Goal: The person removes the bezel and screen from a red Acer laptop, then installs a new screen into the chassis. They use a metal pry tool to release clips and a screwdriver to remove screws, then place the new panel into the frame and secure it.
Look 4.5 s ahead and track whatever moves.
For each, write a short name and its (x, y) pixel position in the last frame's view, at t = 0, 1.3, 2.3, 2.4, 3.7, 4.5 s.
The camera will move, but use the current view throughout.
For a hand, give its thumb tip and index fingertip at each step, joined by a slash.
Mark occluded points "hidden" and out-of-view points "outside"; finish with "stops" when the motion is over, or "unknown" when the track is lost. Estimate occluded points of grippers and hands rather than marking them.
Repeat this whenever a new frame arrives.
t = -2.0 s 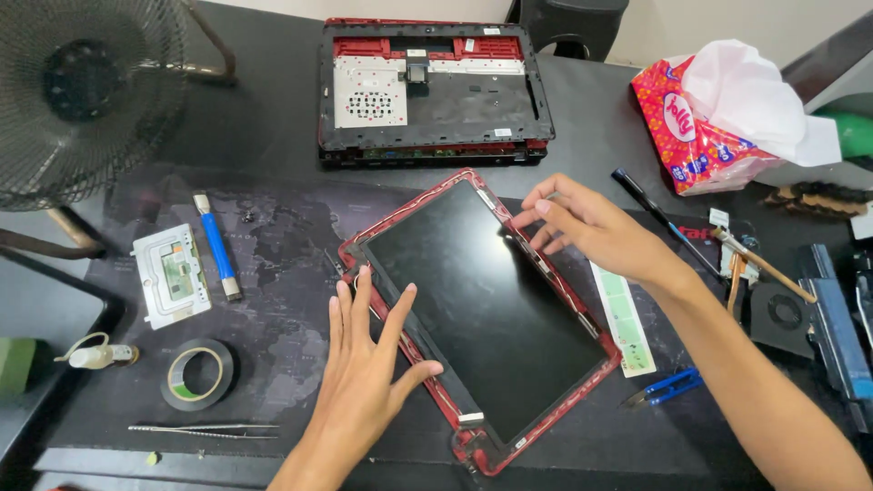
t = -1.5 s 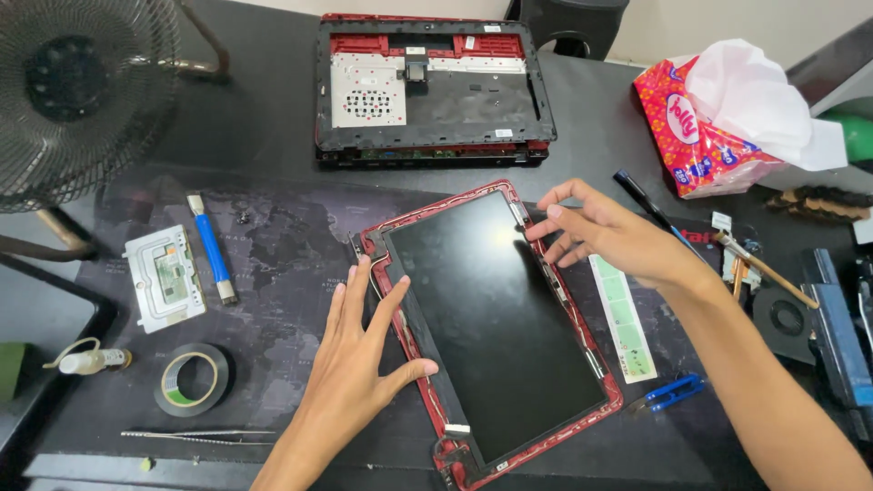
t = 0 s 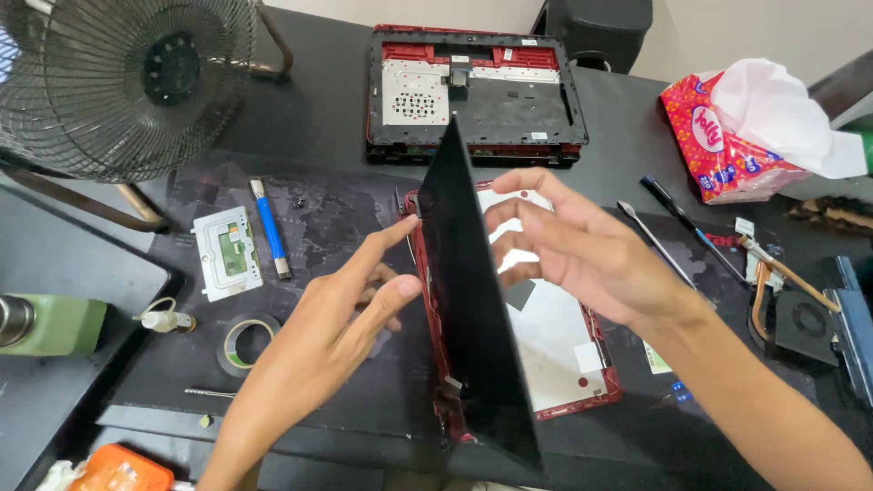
laptop LCD panel: (475, 297) (352, 328) (361, 330) (363, 330) (349, 332) (390, 292)
left hand: (419, 291)/(413, 227) (287, 299)/(271, 268) (302, 304)/(291, 277) (302, 305)/(292, 278) (289, 312)/(278, 285) (302, 287)/(293, 246)
right hand: (536, 211)/(498, 188) (445, 250)/(434, 260) (436, 271)/(444, 284) (436, 272)/(444, 284) (447, 265)/(456, 279) (506, 173)/(452, 202)

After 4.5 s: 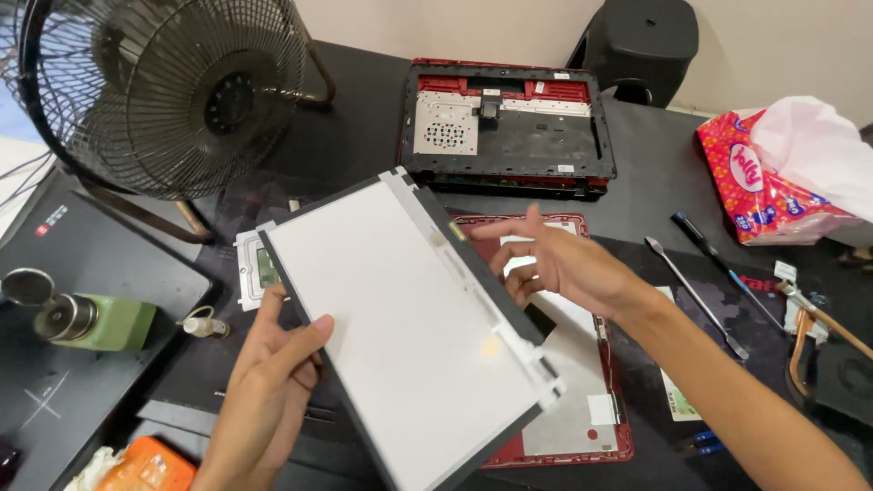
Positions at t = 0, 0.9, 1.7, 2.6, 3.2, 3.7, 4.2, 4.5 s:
laptop LCD panel: (406, 327) (467, 179) (461, 315) (536, 112) (507, 105) (507, 114) (507, 114) (513, 118)
left hand: (322, 320)/(318, 278) (404, 223)/(398, 188) (415, 229)/(438, 218) (475, 197)/(476, 178) (476, 204)/(462, 168) (475, 205)/(462, 167) (473, 204)/(462, 167) (457, 185)/(429, 146)
right hand: (525, 218)/(472, 241) (808, 82)/(743, 100) (599, 235)/(570, 237) (575, 155)/(565, 165) (545, 139)/(537, 152) (563, 135)/(538, 152) (611, 124)/(595, 114) (614, 149)/(617, 130)

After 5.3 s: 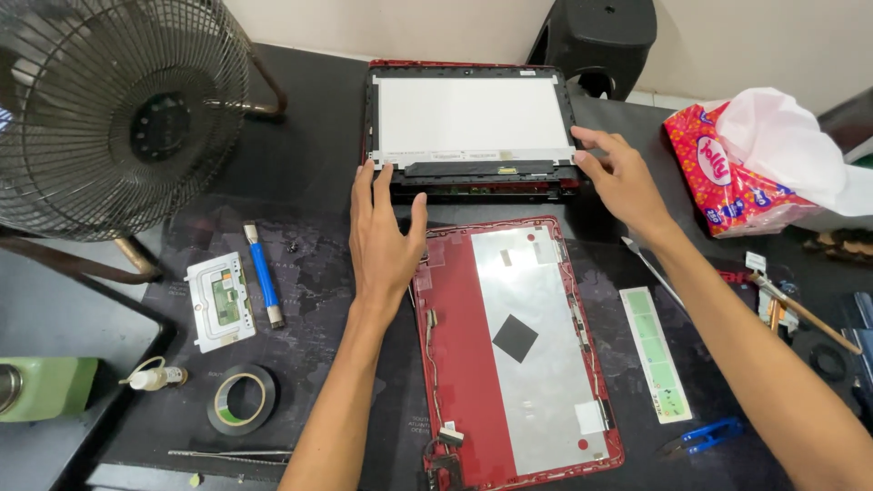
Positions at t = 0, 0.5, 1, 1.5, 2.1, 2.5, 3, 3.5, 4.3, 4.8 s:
red laptop lid: (511, 351) (511, 351) (511, 351) (525, 369) (535, 401) (527, 389) (529, 387) (526, 388) (524, 395) (500, 409)
black and blue screwdriver: hidden (688, 243) (719, 241) (625, 299) (369, 310) (382, 265) (386, 272) (397, 278) (396, 298) (346, 323)
left hand: (420, 197)/(387, 167) (416, 200)/(384, 168) (377, 226)/(375, 214) (413, 267)/(403, 246) (409, 323)/(402, 290) (413, 324)/(411, 292) (418, 318)/(421, 305) (413, 305)/(422, 311) (406, 374)/(404, 361) (390, 312)/(400, 289)
right hand: (580, 156)/(577, 129) (673, 239)/(670, 218) (697, 242)/(701, 209) (632, 229)/(689, 172) (460, 272)/(487, 225) (470, 257)/(506, 214) (463, 270)/(492, 223) (464, 277)/(497, 232) (456, 293)/(483, 252) (395, 305)/(415, 270)

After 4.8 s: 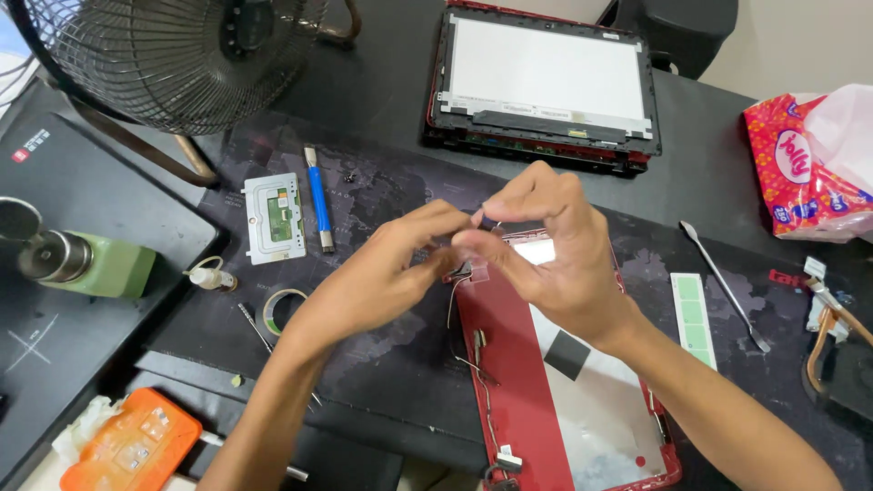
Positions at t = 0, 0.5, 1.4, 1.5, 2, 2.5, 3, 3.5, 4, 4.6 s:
black and blue screwdriver: (486, 225) (495, 225) (502, 213) (513, 211) (482, 214) (482, 213) (497, 204) (525, 182) (535, 162) (520, 171)
left hand: (459, 252)/(473, 232) (487, 247)/(480, 244) (479, 250)/(484, 229) (482, 251)/(479, 234) (471, 256)/(453, 247) (469, 259)/(467, 248) (479, 271)/(453, 247) (452, 251)/(451, 248) (415, 222)/(406, 217) (350, 171)/(349, 164)
right hand: (471, 244)/(508, 208) (491, 249)/(522, 211) (502, 235)/(532, 190) (506, 231)/(542, 190) (471, 253)/(472, 218) (479, 246)/(472, 227) (482, 242)/(467, 229) (503, 218)/(491, 199) (512, 182)/(498, 177) (501, 194)/(488, 187)

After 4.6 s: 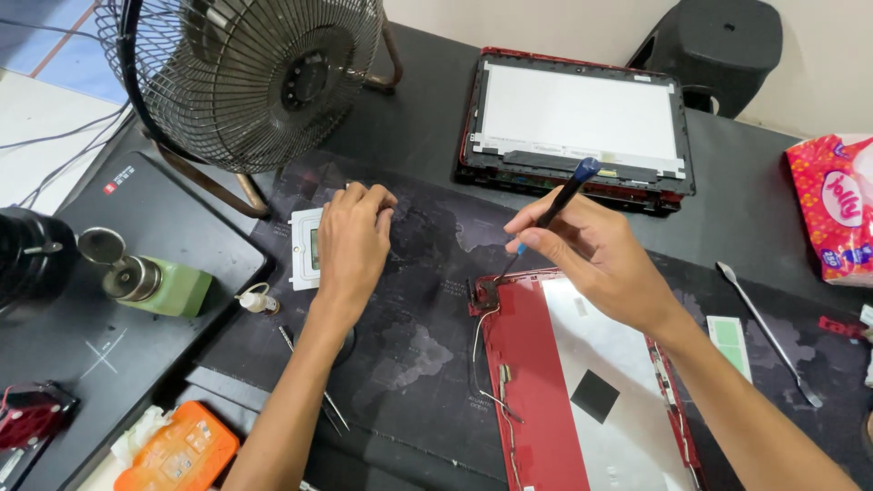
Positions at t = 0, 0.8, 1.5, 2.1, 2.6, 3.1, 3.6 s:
black and blue screwdriver: (548, 217) (560, 219) (547, 225) (556, 230) (555, 233) (558, 239) (537, 230)
left hand: (389, 210)/(388, 203) (391, 217)/(392, 203) (479, 245)/(484, 229) (509, 264)/(518, 249) (518, 260)/(529, 245) (516, 265)/(528, 252) (516, 260)/(510, 255)
right hand: (530, 238)/(517, 230) (542, 241)/(534, 222) (534, 243)/(529, 230) (527, 252)/(540, 239) (525, 257)/(539, 241) (520, 262)/(546, 245) (532, 256)/(526, 225)

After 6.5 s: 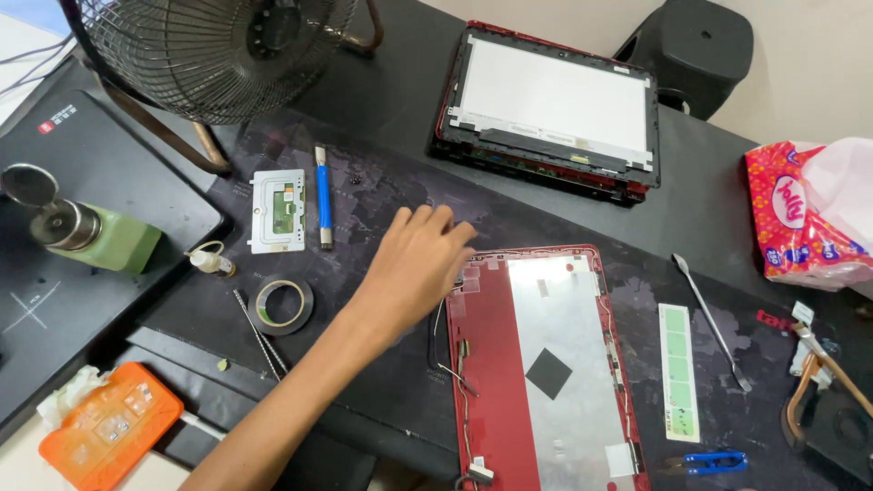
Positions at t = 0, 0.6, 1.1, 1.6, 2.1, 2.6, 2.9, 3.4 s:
black and blue screwdriver: hidden (749, 179) (516, 218) (508, 216) (471, 217) (496, 222) (496, 224) (491, 215)
left hand: (464, 252)/(465, 237) (456, 260)/(454, 234) (458, 261)/(454, 235) (458, 261)/(454, 235) (463, 264)/(456, 245) (465, 263)/(458, 255) (465, 255)/(460, 255) (473, 270)/(463, 253)

